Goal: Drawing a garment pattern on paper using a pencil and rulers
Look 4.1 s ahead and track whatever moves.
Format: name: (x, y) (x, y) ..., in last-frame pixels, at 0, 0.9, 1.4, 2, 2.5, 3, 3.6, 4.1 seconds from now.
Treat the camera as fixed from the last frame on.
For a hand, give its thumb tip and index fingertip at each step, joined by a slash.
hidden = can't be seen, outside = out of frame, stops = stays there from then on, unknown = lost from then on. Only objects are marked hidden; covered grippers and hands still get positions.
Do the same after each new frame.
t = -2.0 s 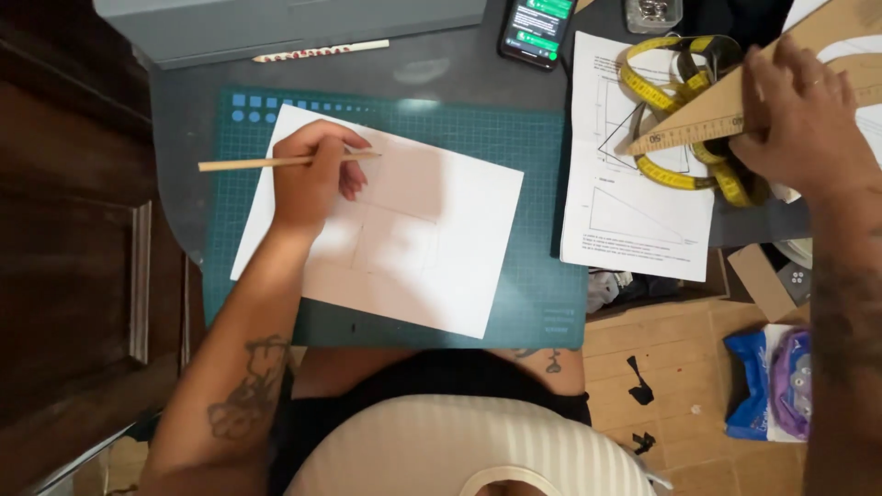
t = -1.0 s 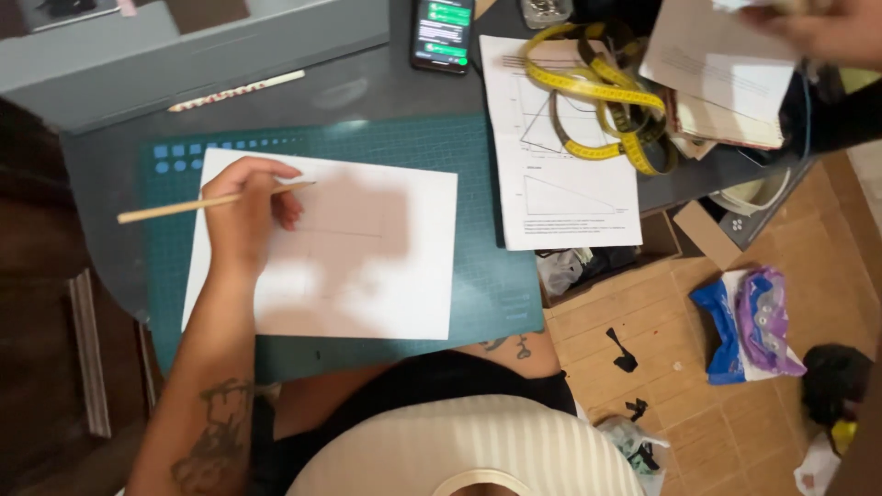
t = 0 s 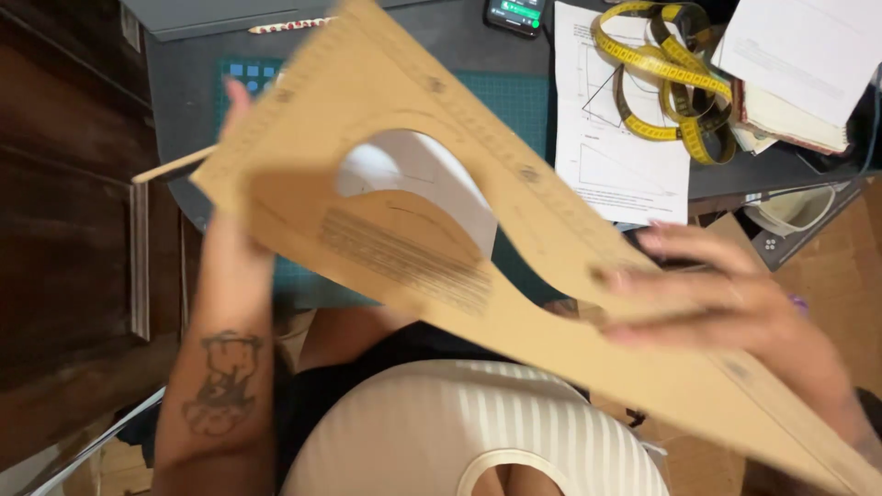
wooden pencil: (186, 161) (215, 98) (218, 84) (241, 157) (242, 112) (250, 115) stops
tan set square ruler with curved cutout: (448, 255) (398, 175) (394, 162) (405, 206) (402, 193) (402, 186) stops
left hand: (237, 73)/(346, 92) (282, 77)/(271, 46) (281, 61)/(268, 42) (284, 119)/(286, 106) (284, 85)/(278, 75) (292, 86)/(286, 79) stops
right hand: (628, 356)/(624, 336) (553, 216)/(528, 204) (502, 208)/(490, 157) (452, 216)/(463, 148) (448, 215)/(453, 166) (455, 207)/(458, 165) (456, 209)/(456, 166) (456, 229)/(467, 163)

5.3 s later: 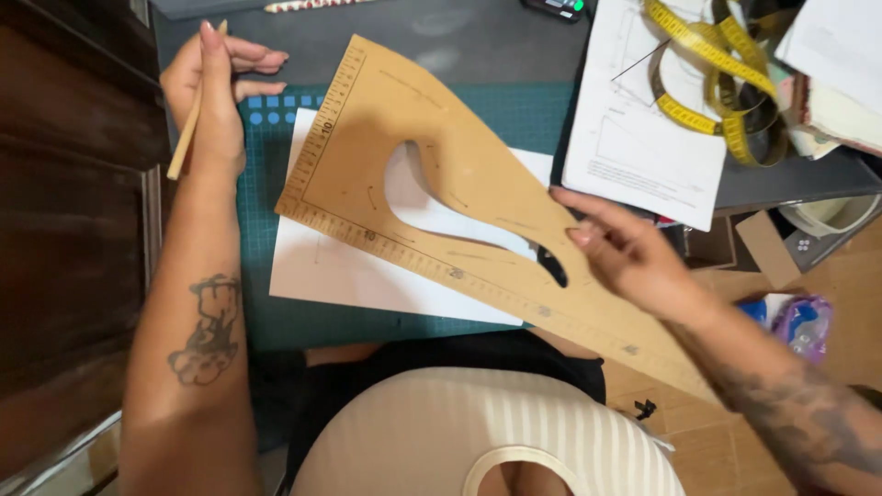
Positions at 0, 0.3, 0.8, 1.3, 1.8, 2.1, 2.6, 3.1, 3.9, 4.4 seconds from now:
wooden pencil: (196, 103) (201, 99) (256, 117) (266, 118) (296, 128) (309, 154) (307, 188) (298, 189) (297, 199) (301, 199)
tan set square ruler with curved cutout: (462, 186) (463, 171) (448, 173) (437, 170) (453, 147) (448, 151) (437, 179) (430, 176) stops
left hand: (207, 29)/(259, 51) (219, 29)/(265, 54) (313, 81)/(315, 79) (328, 94)/(323, 80) (350, 145)/(336, 76) (357, 162)/(333, 88) (349, 167)/(320, 126) (329, 155)/(311, 133) (315, 157)/(309, 143) (315, 156)/(312, 144)
right hand: (578, 234)/(557, 193) (531, 256)/(530, 190) (521, 252)/(509, 205) (507, 242)/(504, 200) (523, 215)/(515, 168) (513, 217)/(516, 150) (492, 228)/(497, 173) (494, 219)/(494, 172) (496, 210)/(490, 168) (497, 205)/(488, 166)

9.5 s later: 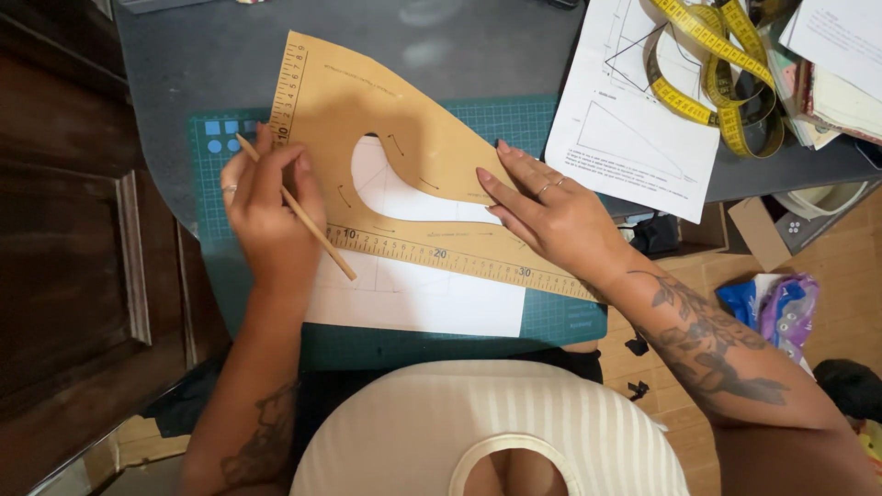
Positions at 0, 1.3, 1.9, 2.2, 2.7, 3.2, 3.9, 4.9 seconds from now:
wooden pencil: (295, 207) (295, 211) (298, 218) (300, 220) (302, 219) (305, 219) (298, 220) (303, 235)
left hand: (303, 155)/(303, 154) (297, 157)/(295, 155) (296, 165)/(293, 162) (297, 168)/(296, 165) (298, 169)/(297, 165) (305, 168)/(303, 163) (300, 169)/(298, 163) (301, 183)/(300, 179)

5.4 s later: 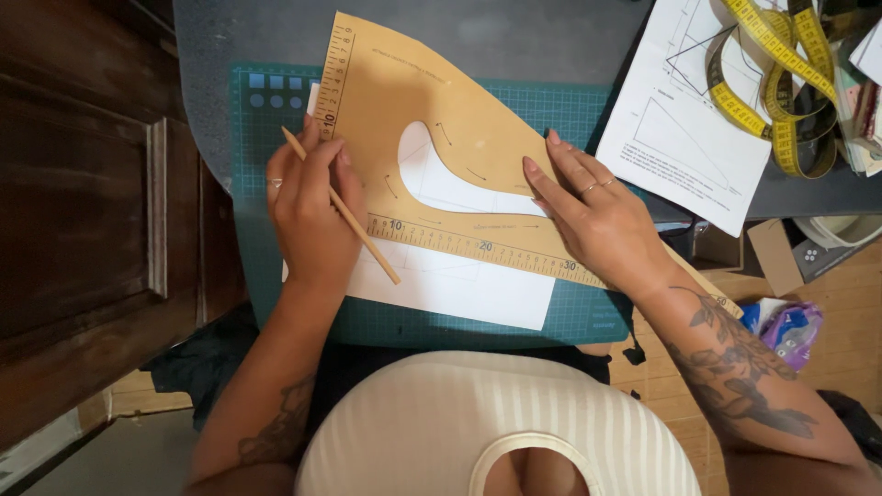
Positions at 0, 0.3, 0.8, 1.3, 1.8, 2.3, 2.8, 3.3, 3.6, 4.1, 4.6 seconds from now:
wooden pencil: (340, 204) (340, 238) (355, 191) (366, 184) (372, 179) (372, 174) (369, 176) (365, 177) (365, 183) (374, 178) (377, 180)
left hand: (345, 151)/(343, 146) (353, 177)/(372, 127) (409, 126)/(417, 136) (408, 121)/(418, 137) (412, 115)/(421, 136) (408, 108)/(417, 132) (405, 107)/(416, 130) (401, 118)/(414, 149) (400, 124)/(414, 150) (414, 123)/(419, 153) (418, 124)/(422, 155)

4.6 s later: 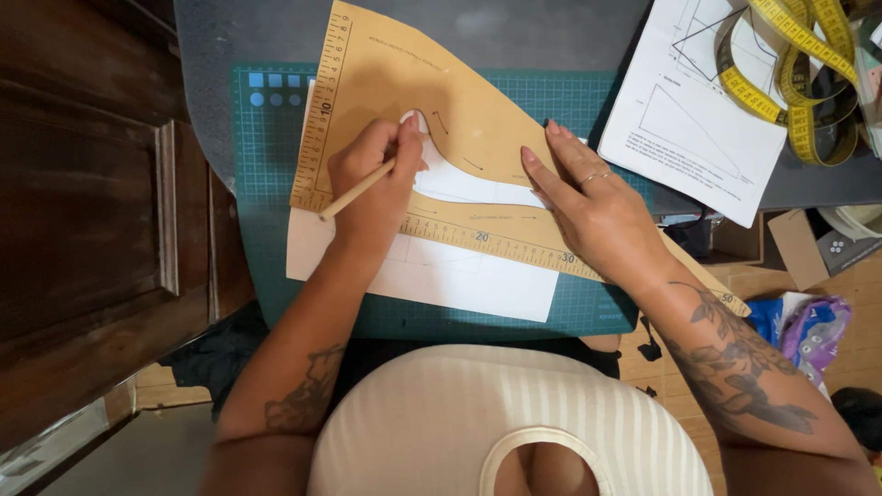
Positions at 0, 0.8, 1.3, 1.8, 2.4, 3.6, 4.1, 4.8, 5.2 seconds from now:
wooden pencil: (375, 175) (388, 200) (429, 226) (412, 220) (418, 218) (430, 216) (434, 221) (394, 196) (376, 192)
left hand: (414, 118)/(419, 149) (430, 140)/(428, 172) (460, 170)/(452, 201) (454, 163)/(458, 197) (457, 161)/(461, 194) (492, 170)/(479, 197) (481, 172)/(475, 194) (449, 151)/(454, 181) (424, 137)/(440, 164)

